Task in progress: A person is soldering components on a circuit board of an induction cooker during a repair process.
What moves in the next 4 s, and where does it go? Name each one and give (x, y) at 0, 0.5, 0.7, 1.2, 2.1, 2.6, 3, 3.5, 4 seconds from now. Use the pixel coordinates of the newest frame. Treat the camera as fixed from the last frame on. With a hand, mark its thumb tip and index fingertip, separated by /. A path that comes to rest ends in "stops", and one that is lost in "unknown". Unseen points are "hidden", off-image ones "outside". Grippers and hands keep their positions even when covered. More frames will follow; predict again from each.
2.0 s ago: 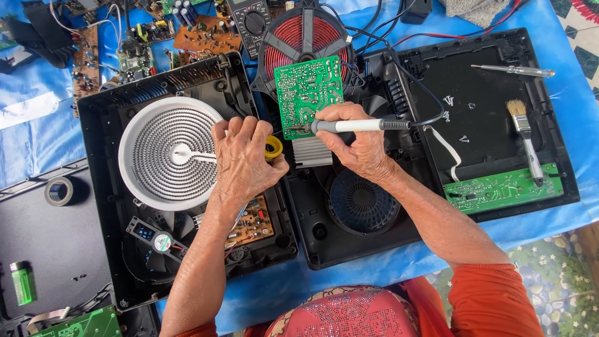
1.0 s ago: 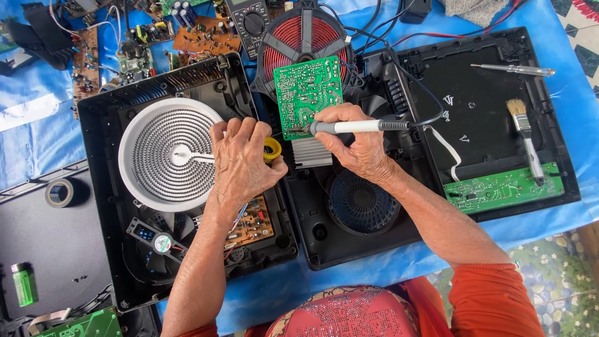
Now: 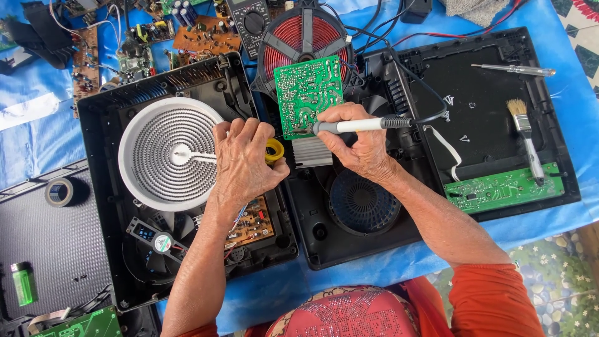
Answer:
white and gray soldering iron: (351, 125) (350, 126) (349, 126) (355, 125) (358, 123) (357, 122) (376, 112) (383, 99) (358, 107)
yellow solder wire spool: (272, 150) (271, 150) (270, 149) (273, 151) (275, 151) (276, 152) (276, 151) (280, 147) (291, 149)
left hand: (280, 161)/(272, 137) (278, 162)/(270, 138) (277, 161)/(269, 138) (279, 163)/(272, 139) (281, 163)/(274, 139) (282, 164)/(276, 140) (282, 161)/(277, 138) (293, 156)/(282, 136) (292, 156)/(294, 139)
right hand: (320, 130)/(330, 118) (318, 132)/(329, 120) (318, 131)/(328, 120) (322, 130)/(331, 118) (325, 126)/(335, 118) (326, 126)/(336, 118) (340, 114)/(351, 108) (359, 105)/(351, 116) (322, 133)/(323, 118)

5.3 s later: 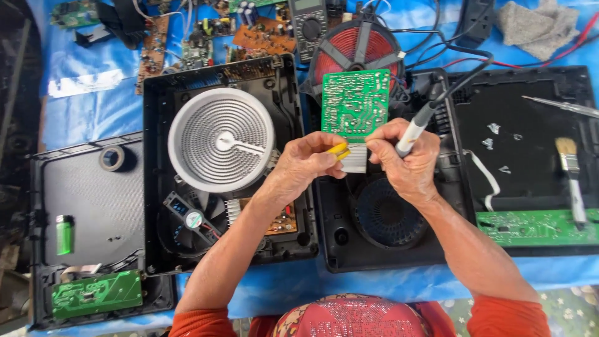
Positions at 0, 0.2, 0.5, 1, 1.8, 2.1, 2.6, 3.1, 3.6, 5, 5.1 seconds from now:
white and gray soldering iron: (410, 139) (408, 139) (410, 142) (433, 130) (489, 99) (488, 93) (450, 105) stops
yellow solder wire spool: (338, 152) (339, 152) (336, 154) (329, 146) (349, 146) (346, 144) (352, 134) stops
left hand: (334, 158)/(341, 143) (335, 158)/(341, 142) (332, 161)/(338, 143) (328, 152)/(326, 133) (355, 158)/(352, 135) (351, 155)/(350, 131) (360, 144)/(359, 119) (361, 144)/(358, 119) (360, 143)/(355, 121) (362, 143)/(356, 122) (362, 147)/(358, 126)
right hand: (363, 138)/(368, 141) (364, 137)/(368, 140) (368, 137)/(371, 140) (393, 122)/(391, 126) (441, 107)/(439, 96) (430, 102)/(437, 94) (405, 105)/(419, 100) stops

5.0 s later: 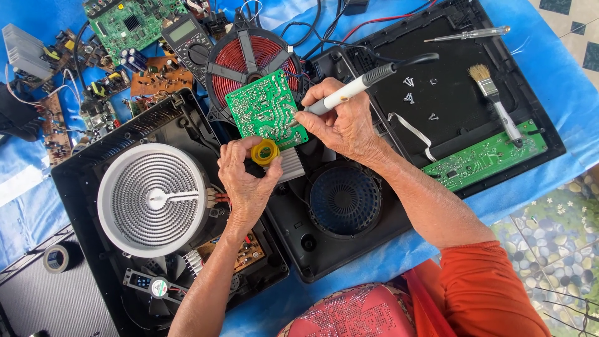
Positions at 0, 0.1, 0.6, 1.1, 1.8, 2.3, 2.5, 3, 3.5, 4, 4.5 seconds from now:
white and gray soldering iron: (338, 96) (340, 93) (340, 91) (342, 89) (341, 87) (351, 82) (352, 83) (350, 83) (350, 85) (351, 84) (355, 82)
left hand: (279, 154)/(262, 139) (281, 158)/(265, 142) (286, 161)/(273, 144) (289, 164)/(274, 146) (288, 164)/(275, 146) (285, 157)/(268, 141) stops
right hand: (297, 108)/(306, 101) (298, 107)/(308, 101) (302, 108)/(312, 105) (305, 108)/(315, 105) (306, 108)/(314, 107) (311, 97)/(318, 96) (310, 95)/(319, 94) (309, 94)/(318, 93) (307, 96)/(317, 94) (309, 94)/(318, 93) (311, 89)/(320, 89)

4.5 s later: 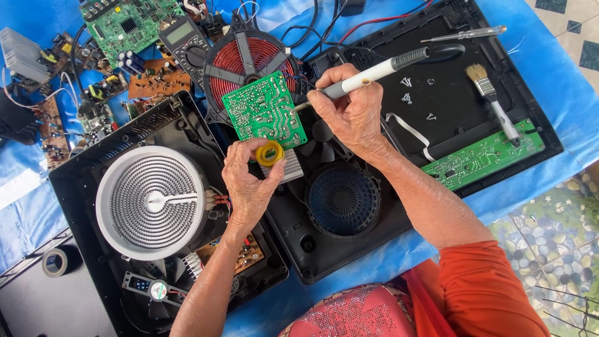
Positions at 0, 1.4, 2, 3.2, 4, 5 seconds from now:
white and gray soldering iron: (356, 81) (346, 93) (349, 95) (361, 88) (353, 98) (343, 106)
right hand: (311, 89)/(320, 88) (303, 102)/(311, 97) (304, 100)/(314, 93) (310, 88)/(322, 86) (303, 96)/(315, 90) (292, 108)/(303, 95)

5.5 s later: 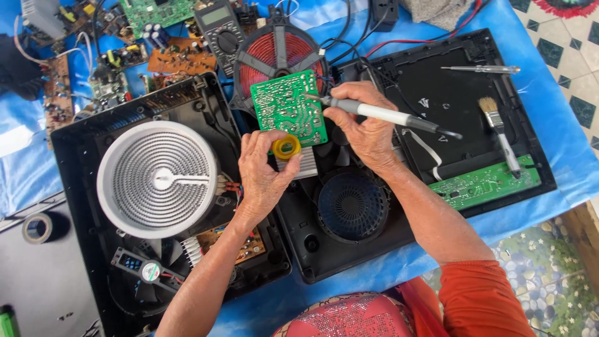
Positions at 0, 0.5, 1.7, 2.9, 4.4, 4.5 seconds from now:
white and gray soldering iron: (371, 110) (382, 101) (392, 95) (400, 96) (416, 107) (411, 109)
yellow solder wire spool: (286, 147) (286, 139) (281, 118) (330, 122) (297, 119) (299, 122)
left hand: (300, 153)/(285, 136) (298, 147)/(283, 128) (298, 122)/(280, 107) (336, 125)/(326, 108) (316, 124)/(301, 106) (317, 127)/(302, 109)
right hand: (322, 107)/(335, 96) (345, 97)/(353, 81) (364, 88)/(364, 81) (356, 102)/(358, 96) (365, 100)/(373, 89) (360, 102)/(371, 89)

